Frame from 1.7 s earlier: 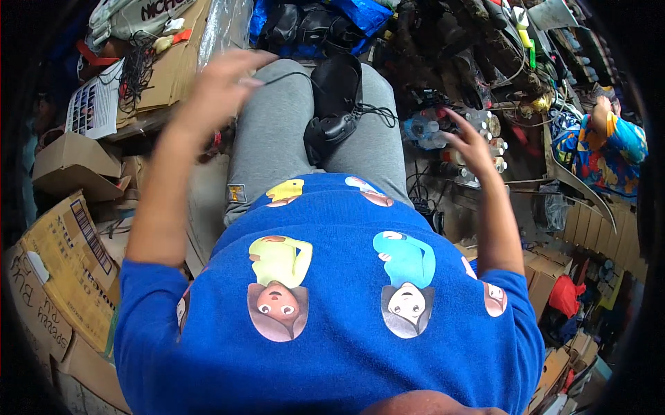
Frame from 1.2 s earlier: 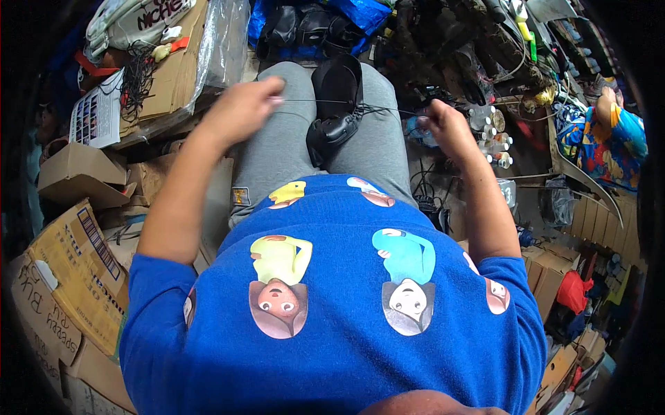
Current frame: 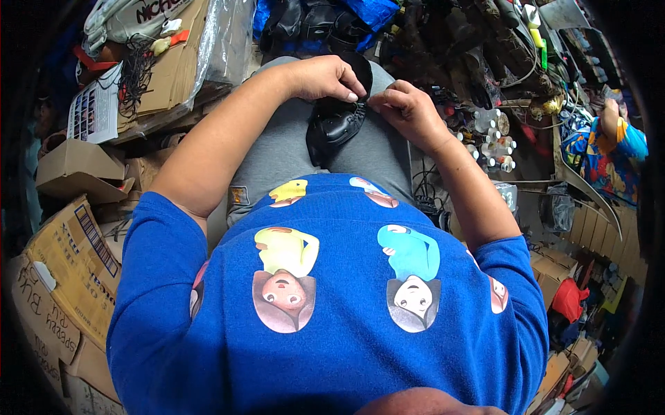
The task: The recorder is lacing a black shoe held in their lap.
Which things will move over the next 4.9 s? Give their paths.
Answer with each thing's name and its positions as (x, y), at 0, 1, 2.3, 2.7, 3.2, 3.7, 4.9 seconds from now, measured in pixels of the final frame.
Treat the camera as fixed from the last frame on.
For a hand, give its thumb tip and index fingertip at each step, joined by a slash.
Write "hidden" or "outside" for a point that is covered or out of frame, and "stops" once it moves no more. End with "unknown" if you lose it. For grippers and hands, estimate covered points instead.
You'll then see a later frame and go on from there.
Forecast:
black leather shoe: (339, 108) (339, 103) (339, 103) (339, 103) (353, 97) (354, 102) (346, 113)
black shoelace: (364, 103) (361, 105) (362, 105) (366, 108) (374, 108) (372, 110) (383, 114)
left hand: (355, 103)/(362, 97) (308, 116)/(316, 92) (233, 42)/(231, 66) (193, 104)/(200, 94) (335, 133)/(331, 112) (346, 149)/(341, 131) (376, 97)/(373, 73)
right hand: (380, 111)/(373, 103) (393, 114)/(390, 124) (448, 87)/(445, 110) (461, 120)/(466, 103) (377, 83)/(392, 75) (374, 94)/(388, 85) (419, 132)/(423, 136)

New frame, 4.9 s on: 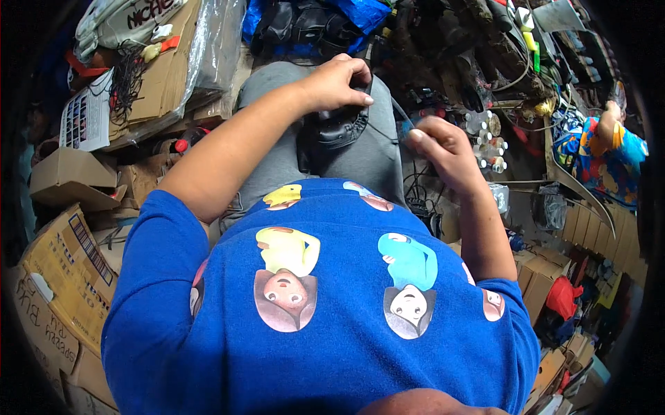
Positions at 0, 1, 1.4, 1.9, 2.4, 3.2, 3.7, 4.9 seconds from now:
black shoelace: (374, 120) (368, 117) (367, 115) (368, 114) (361, 113) (361, 112) (362, 114) (368, 118)
left hand: (367, 102)/(364, 78) (356, 105)/(369, 104) (364, 104)/(368, 102) (358, 108)/(368, 101) (319, 107)/(337, 99) (328, 107)/(346, 103) (339, 105)/(351, 103) (343, 108)/(342, 103)
right hand: (410, 139)/(414, 142) (389, 135)/(378, 121) (400, 131)/(379, 116) (385, 125)/(374, 114) (382, 133)/(373, 120) (398, 123)/(372, 111) (391, 123)/(370, 113) (388, 129)/(389, 127)

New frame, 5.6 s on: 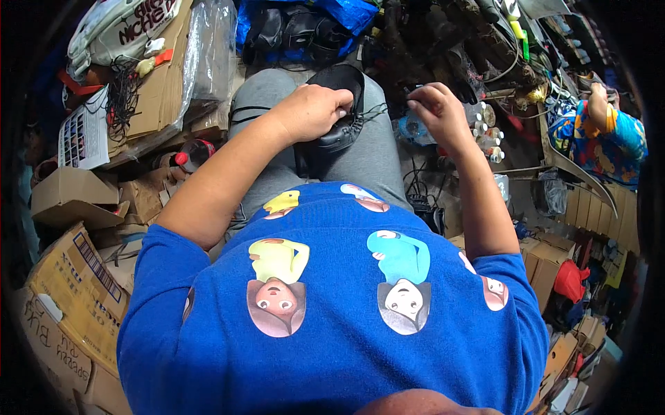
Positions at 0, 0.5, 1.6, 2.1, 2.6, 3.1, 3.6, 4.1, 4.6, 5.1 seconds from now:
black shoelace: (370, 112) (364, 114) (367, 113) (361, 116) (360, 116) (366, 114) (363, 116) (356, 112) (360, 114) (361, 111)
left hand: (344, 113)/(342, 108) (336, 113)/(336, 108) (153, 91)/(156, 80) (278, 106)/(292, 87) (214, 114)/(215, 109) (357, 115)/(353, 97) (353, 116)/(362, 110) (347, 111)/(358, 99) (314, 117)/(316, 93) (253, 33)/(258, 64)
right hand: (412, 108)/(412, 101) (384, 113)/(381, 110) (456, 138)/(454, 124) (404, 136)/(404, 113) (436, 125)/(437, 122) (381, 113)/(379, 108) (376, 125)/(372, 116) (373, 119)/(367, 116) (383, 109)/(378, 107) (422, 74)/(400, 77)

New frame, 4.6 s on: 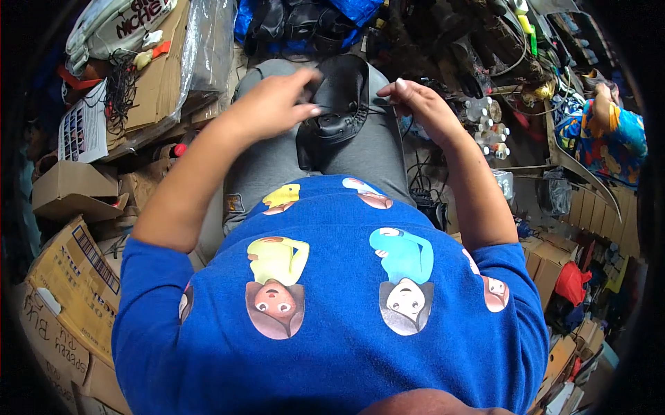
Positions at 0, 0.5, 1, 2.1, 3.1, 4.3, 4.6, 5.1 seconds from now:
left hand: (314, 108)/(315, 83) (249, 23)/(254, 54) (235, 42)/(226, 74) (334, 145)/(332, 123) (357, 105)/(367, 98) stops
right hand: (385, 101)/(380, 98) (426, 66)/(404, 68) (455, 90)/(450, 112) (361, 95)/(376, 84) (385, 128)/(379, 117) (379, 121)/(374, 112) stops

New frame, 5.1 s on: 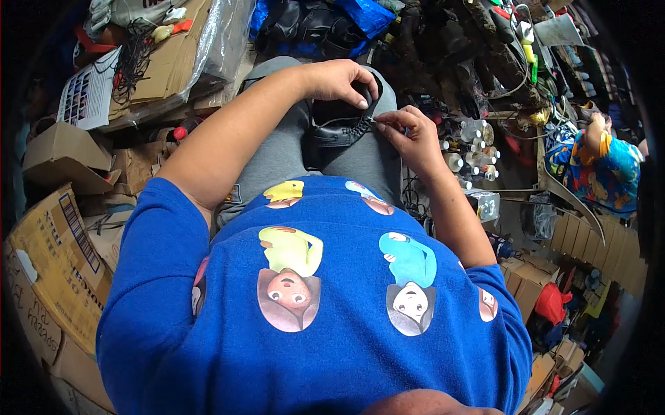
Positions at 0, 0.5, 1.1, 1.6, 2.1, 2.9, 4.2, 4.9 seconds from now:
black leather shoe: (341, 112) (338, 109) (338, 110) (340, 110) (358, 106) (345, 106) (345, 106) (350, 110)
left hand: (364, 109)/(372, 101) (364, 108)/(373, 101) (356, 109)/(368, 104) (363, 107)/(375, 98) (352, 125)/(354, 86) (320, 91)/(318, 84) (319, 106)/(324, 100) (343, 106)/(352, 101)
right hand: (381, 129)/(378, 119) (379, 122)/(374, 116) (380, 123)/(375, 116) (381, 117)/(377, 113) (374, 109)/(380, 82) (379, 119)/(379, 106) (393, 128)/(374, 113) (396, 120)/(374, 109)

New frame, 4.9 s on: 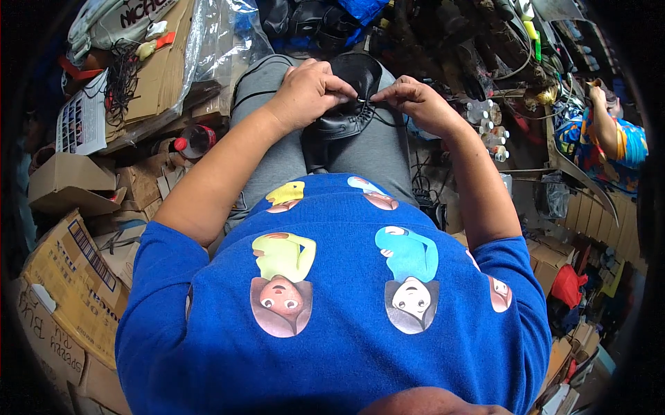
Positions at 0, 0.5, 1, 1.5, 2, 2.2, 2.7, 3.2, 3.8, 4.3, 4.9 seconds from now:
left hand: (341, 100)/(350, 94) (340, 99)/(351, 95) (350, 91)/(357, 91) (344, 102)/(344, 94) (335, 96)/(332, 90) (343, 97)/(342, 91) (346, 97)/(348, 94) (309, 99)/(314, 95) (295, 106)/(296, 100) (147, 83)/(147, 64) (237, 96)/(229, 101)
right hand: (399, 109)/(374, 100) (393, 107)/(374, 99) (388, 107)/(370, 98) (379, 108)/(370, 94) (386, 99)/(391, 98) (392, 115)/(395, 111) (414, 73)/(419, 68) (403, 101)/(399, 99) (401, 111)/(392, 101) (495, 141)/(498, 125) (435, 111)/(441, 112)

